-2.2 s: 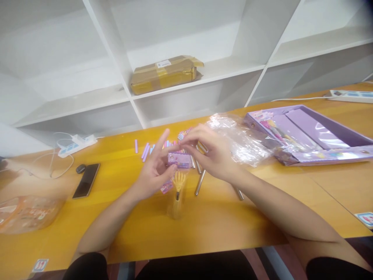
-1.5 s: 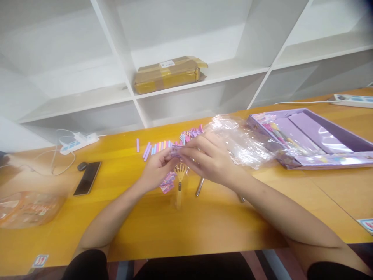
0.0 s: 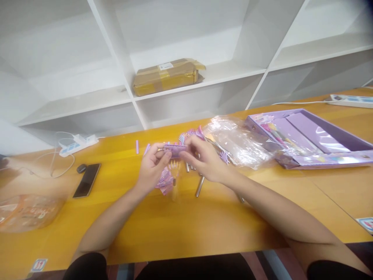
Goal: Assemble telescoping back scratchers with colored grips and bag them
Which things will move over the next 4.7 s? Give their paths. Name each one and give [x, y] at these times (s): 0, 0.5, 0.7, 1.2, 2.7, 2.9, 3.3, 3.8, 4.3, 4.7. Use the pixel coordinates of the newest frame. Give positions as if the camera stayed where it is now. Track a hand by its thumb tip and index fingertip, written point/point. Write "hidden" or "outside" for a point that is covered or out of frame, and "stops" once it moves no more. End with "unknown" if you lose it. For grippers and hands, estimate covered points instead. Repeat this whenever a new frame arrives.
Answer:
bagged orange back scratcher with purple header card: [174, 171] [176, 175] [177, 175] [173, 176] [276, 136] stops
purple grip sleeve: [137, 147] [137, 147] [137, 147] [137, 147] [137, 147] [137, 147] [137, 147] [136, 147] [134, 146] [133, 133]
telescoping back scratcher with purple claw: hidden hidden hidden hidden hidden hidden hidden hidden [199, 145] [206, 114]
left hand: [172, 152]/[170, 150] [177, 155]/[170, 158] [177, 155]/[170, 157] [169, 157]/[169, 155] [140, 140]/[142, 140] [136, 140]/[138, 140] [136, 143]/[139, 142] [136, 146]/[137, 145] [135, 149]/[136, 148] [129, 136]/[134, 135]
right hand: [179, 153]/[188, 155] [174, 157]/[182, 163] [175, 154]/[179, 159] [181, 154]/[189, 163] unknown

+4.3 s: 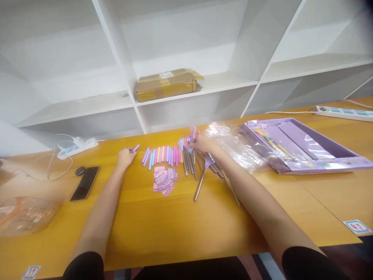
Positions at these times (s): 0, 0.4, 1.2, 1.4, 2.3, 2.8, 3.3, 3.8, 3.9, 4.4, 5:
purple grip sleeve: [135, 149] [136, 137] [143, 148] [145, 149] [148, 152] [134, 142] [136, 146] [134, 146] [134, 147] [136, 147] [139, 148]
telescoping back scratcher with purple claw: [198, 149] [205, 121] [205, 133] [203, 134] [202, 138] [181, 129] [179, 135] [178, 137] [177, 137] [176, 138] [175, 140]
left hand: [135, 153]/[136, 151] [132, 140]/[136, 139] [140, 151]/[147, 149] [142, 152]/[148, 150] [142, 155]/[155, 148] [129, 143]/[137, 140] [129, 144]/[138, 144] unknown
right hand: [190, 145]/[196, 150] [203, 110]/[198, 123] [211, 123]/[206, 132] [210, 123]/[205, 132] [209, 125]/[207, 136] [203, 127]/[198, 122] [202, 131]/[193, 131] [201, 134]/[190, 135] [201, 135]/[190, 135] [200, 136]/[189, 137] [197, 139]/[188, 140]

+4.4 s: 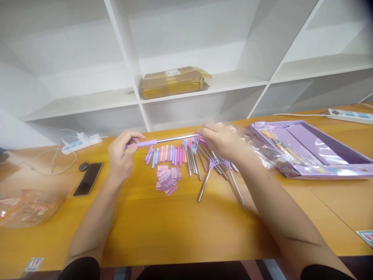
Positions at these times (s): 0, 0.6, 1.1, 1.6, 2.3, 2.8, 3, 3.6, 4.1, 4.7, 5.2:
purple grip sleeve: [143, 144] [145, 145] [149, 147] [152, 149] [157, 150] [160, 150] [154, 150] [149, 155] [145, 159] [147, 157] [128, 150]
telescoping back scratcher with purple claw: [182, 137] [181, 139] [182, 140] [180, 143] [179, 146] [180, 146] [177, 147] [172, 150] [168, 156] [170, 153] [168, 141]
left hand: [135, 143]/[144, 141] [140, 144]/[146, 142] [154, 148]/[151, 147] [160, 151]/[154, 149] [166, 151]/[161, 150] [167, 151]/[161, 151] [164, 153]/[158, 151] [158, 154]/[159, 154] [159, 157]/[154, 161] [160, 155]/[157, 158] [138, 143]/[134, 153]
right hand: [207, 135]/[195, 136] [203, 139]/[193, 139] [206, 138]/[195, 138] [202, 141]/[192, 142] [199, 145]/[189, 148] [197, 147]/[190, 151] [194, 148]/[190, 153] [183, 151]/[181, 151] [182, 153]/[181, 160] [189, 150]/[183, 156] [200, 135]/[192, 137]

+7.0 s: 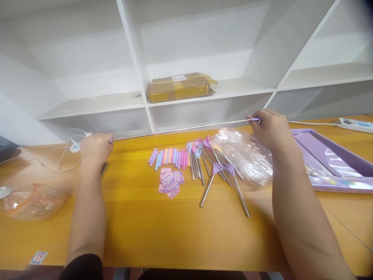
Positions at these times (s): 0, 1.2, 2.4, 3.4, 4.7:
purple grip sleeve: [104, 142] [155, 161] [155, 160] [111, 140] [116, 141]
telescoping back scratcher with purple claw: [182, 129] [174, 157] [175, 158] [188, 133] [195, 131]
left hand: [110, 139]/[107, 147] [164, 161]/[163, 162] [162, 159]/[162, 162] [115, 138]/[116, 143] [121, 140]/[119, 146]
right hand: [249, 119]/[250, 123] [187, 158]/[184, 156] [182, 159]/[185, 158] [252, 121]/[252, 128] [260, 120]/[269, 125]

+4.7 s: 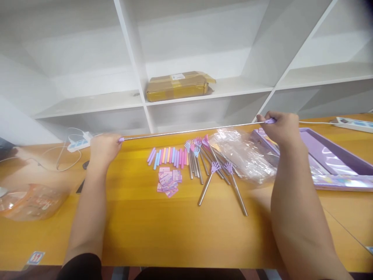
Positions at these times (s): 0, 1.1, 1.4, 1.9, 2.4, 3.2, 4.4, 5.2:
purple grip sleeve: [114, 141] [111, 146] [155, 164] [156, 166] [154, 165] [147, 156] [110, 142] [108, 142]
telescoping back scratcher with purple claw: [194, 131] [190, 132] [176, 159] [174, 163] [174, 163] [175, 154] [189, 132] [189, 132]
left hand: [118, 139]/[117, 145] [115, 143]/[113, 151] [156, 163]/[158, 165] [159, 166]/[161, 168] [157, 165]/[159, 168] [154, 155]/[153, 162] [115, 139]/[113, 147] [111, 139]/[110, 147]
right hand: [258, 119]/[267, 124] [250, 117]/[259, 122] [190, 152]/[188, 153] [182, 162]/[182, 160] [181, 162]/[181, 161] [194, 153]/[195, 157] unknown

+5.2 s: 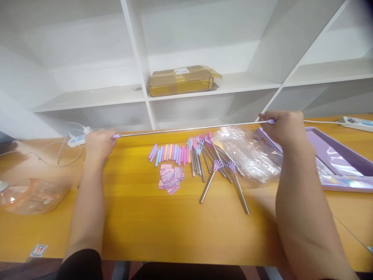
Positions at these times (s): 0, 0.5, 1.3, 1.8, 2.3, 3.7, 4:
purple grip sleeve: [109, 137] [105, 142] [157, 163] [157, 162] [158, 149] [169, 142] [179, 153]
telescoping back scratcher with purple claw: [192, 128] [208, 128] [180, 164] [184, 157] [173, 141] [175, 122] [191, 131]
clear plastic sleeve bag: hidden hidden hidden hidden [243, 146] [174, 129] [184, 144]
left hand: [112, 135]/[110, 142] [111, 137]/[110, 148] [171, 165]/[165, 167] [169, 161]/[166, 168] [164, 157]/[174, 155] [183, 144]/[181, 148] [193, 156]/[188, 159]
right hand: [261, 118]/[270, 125] [291, 112]/[297, 122] [188, 162]/[191, 162] [213, 155]/[216, 151] [238, 148]/[248, 147] [188, 133]/[189, 119] [188, 129]/[188, 134]

